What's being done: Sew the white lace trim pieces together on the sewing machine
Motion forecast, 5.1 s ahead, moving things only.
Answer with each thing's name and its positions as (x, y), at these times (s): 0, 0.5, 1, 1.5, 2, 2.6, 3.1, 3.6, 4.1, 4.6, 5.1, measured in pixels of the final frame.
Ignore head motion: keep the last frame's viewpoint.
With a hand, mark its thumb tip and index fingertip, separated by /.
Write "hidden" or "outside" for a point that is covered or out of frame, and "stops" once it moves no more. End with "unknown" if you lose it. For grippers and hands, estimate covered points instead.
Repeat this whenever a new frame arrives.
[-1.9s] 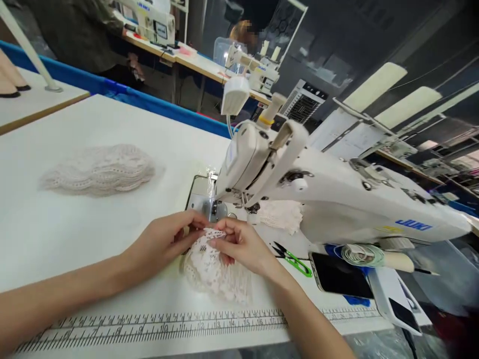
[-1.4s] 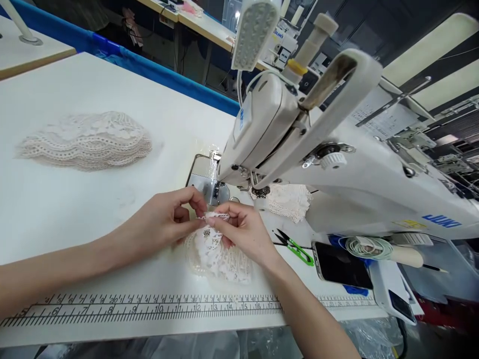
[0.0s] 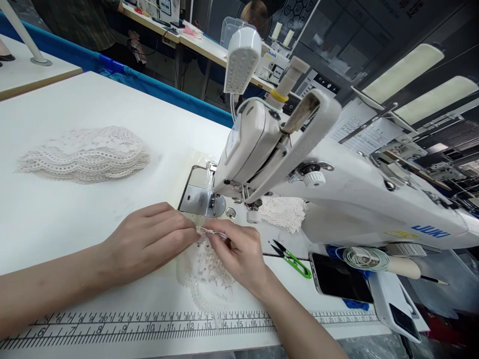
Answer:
white lace piece: (207, 267) (207, 266) (216, 294) (216, 248) (214, 237) (214, 227) (216, 225) (217, 219) (222, 212) (222, 211) (216, 214)
left hand: (189, 234)/(198, 241) (191, 230)/(202, 234) (201, 247)/(197, 257) (195, 243)/(215, 229) (198, 235)/(213, 222) (206, 234)/(211, 218) (207, 232)/(211, 214) (208, 229)/(211, 213) (209, 209)/(210, 211) (209, 208)/(207, 217) (206, 243)/(215, 226)
right hand: (214, 231)/(200, 232) (207, 244)/(206, 261) (212, 247)/(210, 258) (224, 218)/(215, 219) (216, 219)/(217, 209) (219, 214)/(219, 203) (221, 213)/(220, 202) (222, 216)/(220, 207) (226, 215)/(220, 218) (223, 219)/(216, 219) (225, 230)/(214, 230)

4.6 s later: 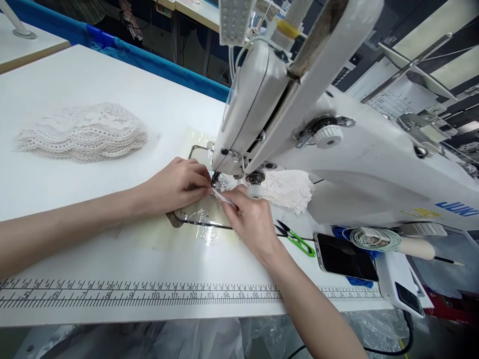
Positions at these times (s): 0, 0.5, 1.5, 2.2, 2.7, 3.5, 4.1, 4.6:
white lace piece: (223, 190) (218, 194) (217, 194) (218, 190) (217, 188) (222, 199) (204, 198) (203, 188)
left hand: (210, 188)/(208, 197) (207, 221)/(216, 205) (208, 212)/(209, 200) (208, 203)/(208, 194) (209, 198)/(209, 192) (209, 214)/(204, 207) (193, 205)/(197, 208) (204, 203)/(211, 187)
right hand: (224, 198)/(217, 199) (226, 209)/(216, 209) (224, 203)/(214, 195) (216, 200)/(215, 191) (217, 198)/(216, 187) (237, 191)/(231, 193) (240, 200)/(217, 191) (227, 205)/(208, 200)

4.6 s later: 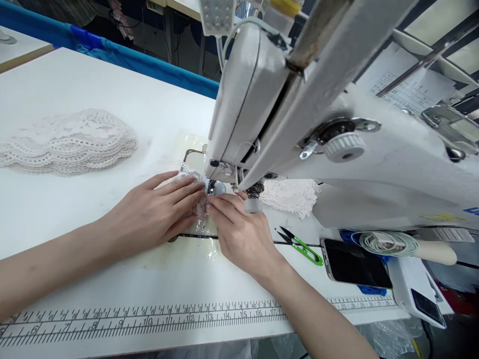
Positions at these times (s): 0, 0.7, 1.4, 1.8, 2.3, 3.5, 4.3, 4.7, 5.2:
white lace piece: (198, 197) (199, 194) (195, 192) (198, 196) (195, 196) (191, 183) (190, 177) (191, 177) (189, 172)
left hand: (198, 214)/(207, 196) (201, 221)/(208, 201) (193, 219)/(196, 211) (207, 197)/(206, 195) (188, 220)/(205, 212) (192, 209)/(208, 202) (195, 216)/(207, 205) (195, 216)/(203, 207) (198, 210)/(205, 196)
right hand: (225, 214)/(205, 209) (227, 215)/(208, 206) (221, 206)/(210, 212) (212, 192)/(212, 196) (208, 218)/(207, 218) (210, 217)/(207, 207) (211, 212)/(209, 202) (213, 209)/(212, 198) (216, 206)/(218, 198)

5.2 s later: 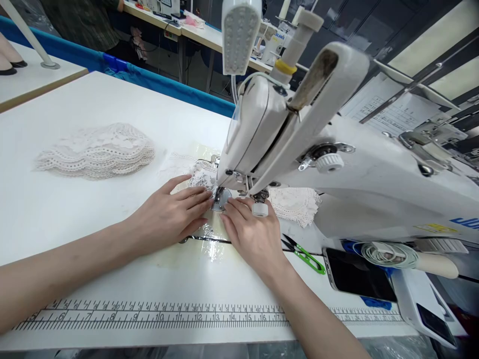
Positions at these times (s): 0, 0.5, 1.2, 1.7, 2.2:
white lace piece: (201, 179) (199, 186) (66, 174) (107, 148) hidden
left hand: (207, 214)/(214, 202) (177, 190)/(178, 199) (42, 133)/(58, 163) (79, 109)/(90, 116) (174, 222)/(181, 215)
right hand: (224, 211)/(225, 204) (216, 223)/(206, 211) (102, 160)/(118, 175) (153, 140)/(152, 136) (269, 215)/(263, 209)

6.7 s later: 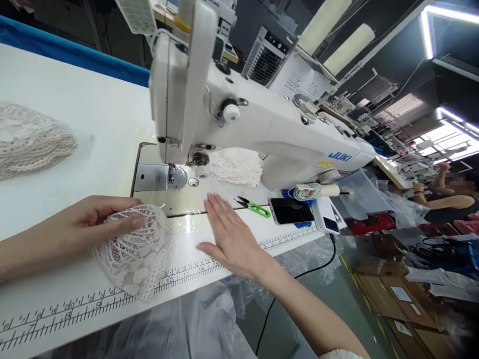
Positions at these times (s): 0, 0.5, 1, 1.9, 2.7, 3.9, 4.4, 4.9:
white lace piece: hidden hidden hidden (156, 230) (141, 240) (143, 239) (144, 239) (136, 259)
right hand: (195, 244)/(204, 200) (212, 242)/(208, 209) (242, 210)/(233, 210) (182, 213)/(196, 211) (158, 208)/(169, 203) (178, 205)/(164, 207) (176, 217)/(169, 233) (165, 214)/(174, 223)

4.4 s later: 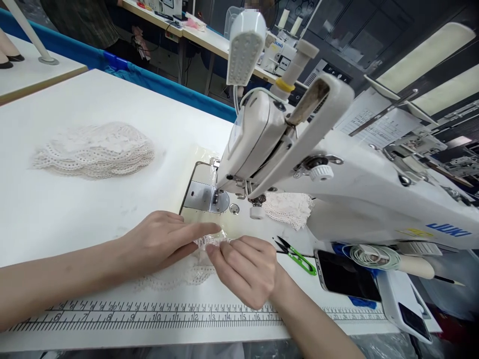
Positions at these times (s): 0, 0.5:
white lace piece: (183, 264) (171, 283)
left hand: (196, 234)/(213, 231) (202, 242)/(199, 252)
right hand: (215, 248)/(205, 263) (206, 242)/(213, 255)

